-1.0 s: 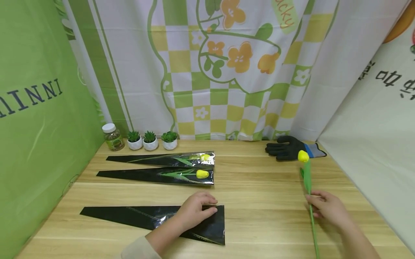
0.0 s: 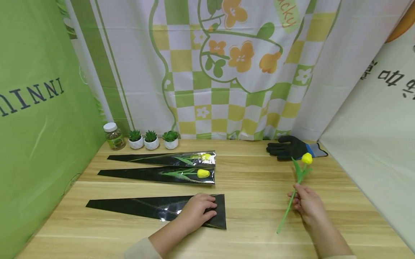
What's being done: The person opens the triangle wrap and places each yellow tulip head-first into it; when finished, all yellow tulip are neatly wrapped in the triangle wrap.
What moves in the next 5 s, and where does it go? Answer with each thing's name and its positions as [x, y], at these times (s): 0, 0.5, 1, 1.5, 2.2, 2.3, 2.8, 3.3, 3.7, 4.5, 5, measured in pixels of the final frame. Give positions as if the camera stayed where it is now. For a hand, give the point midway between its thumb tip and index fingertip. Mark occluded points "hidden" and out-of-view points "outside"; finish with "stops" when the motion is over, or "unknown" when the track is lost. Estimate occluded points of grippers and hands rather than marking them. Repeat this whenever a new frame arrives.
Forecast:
yellow tulip with green stem: [296, 190] [288, 189] [279, 186] [272, 182] [248, 188] [246, 189] [237, 193] [235, 196] [235, 197] [236, 197] [229, 200]
left hand: [220, 208] [219, 204] [219, 200] stops
right hand: [294, 185] [289, 184] [281, 183] [271, 182] [247, 188] [244, 189] [240, 194] [239, 197] [244, 187] [253, 192] [246, 199]

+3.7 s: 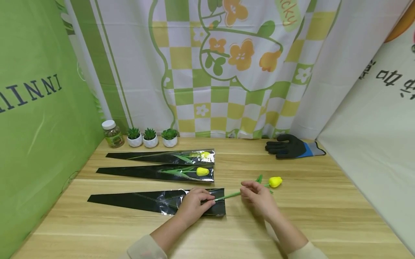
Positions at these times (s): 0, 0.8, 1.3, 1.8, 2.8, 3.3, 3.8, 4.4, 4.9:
yellow tulip with green stem: [234, 195] [235, 195] [228, 199] [215, 200] [213, 200] [213, 201] [200, 201] [183, 201] hidden
right hand: [244, 185] [252, 190] [245, 197] [231, 200] [253, 194] [259, 200] [246, 199] [231, 199] unknown

